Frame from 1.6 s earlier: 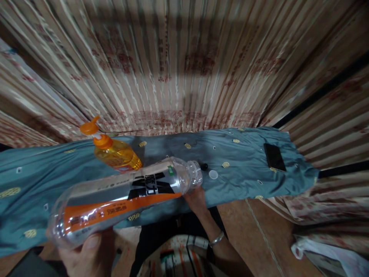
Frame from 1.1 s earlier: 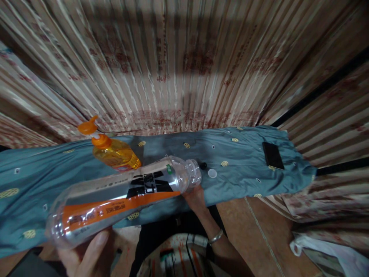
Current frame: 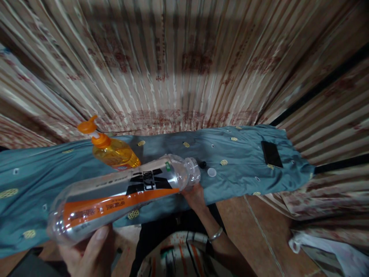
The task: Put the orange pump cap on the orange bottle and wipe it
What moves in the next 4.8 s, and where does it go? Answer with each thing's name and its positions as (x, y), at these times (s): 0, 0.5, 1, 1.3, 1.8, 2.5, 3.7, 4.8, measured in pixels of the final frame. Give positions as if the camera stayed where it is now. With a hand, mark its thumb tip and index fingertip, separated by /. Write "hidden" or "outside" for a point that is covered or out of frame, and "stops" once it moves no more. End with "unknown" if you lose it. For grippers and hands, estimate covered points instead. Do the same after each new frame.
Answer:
left hand: (109, 217)/(77, 199) (112, 217)/(82, 201) (111, 213)/(91, 199) (109, 215)/(92, 203) (109, 216)/(91, 202) (109, 213)/(96, 201) unknown

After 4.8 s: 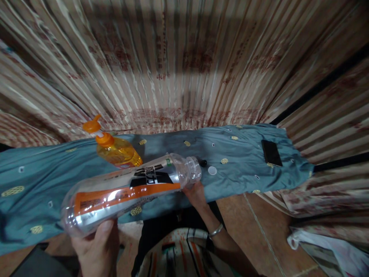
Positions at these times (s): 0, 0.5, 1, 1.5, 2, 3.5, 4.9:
left hand: (116, 210)/(102, 200) (116, 211)/(93, 193) unknown

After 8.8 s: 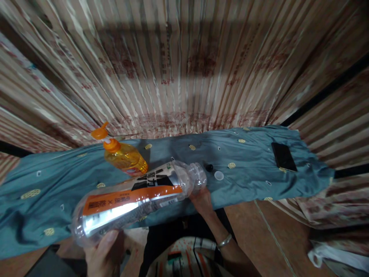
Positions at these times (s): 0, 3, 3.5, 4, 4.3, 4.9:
left hand: (116, 219)/(101, 205) (120, 224)/(82, 207) (119, 225)/(79, 204) unknown

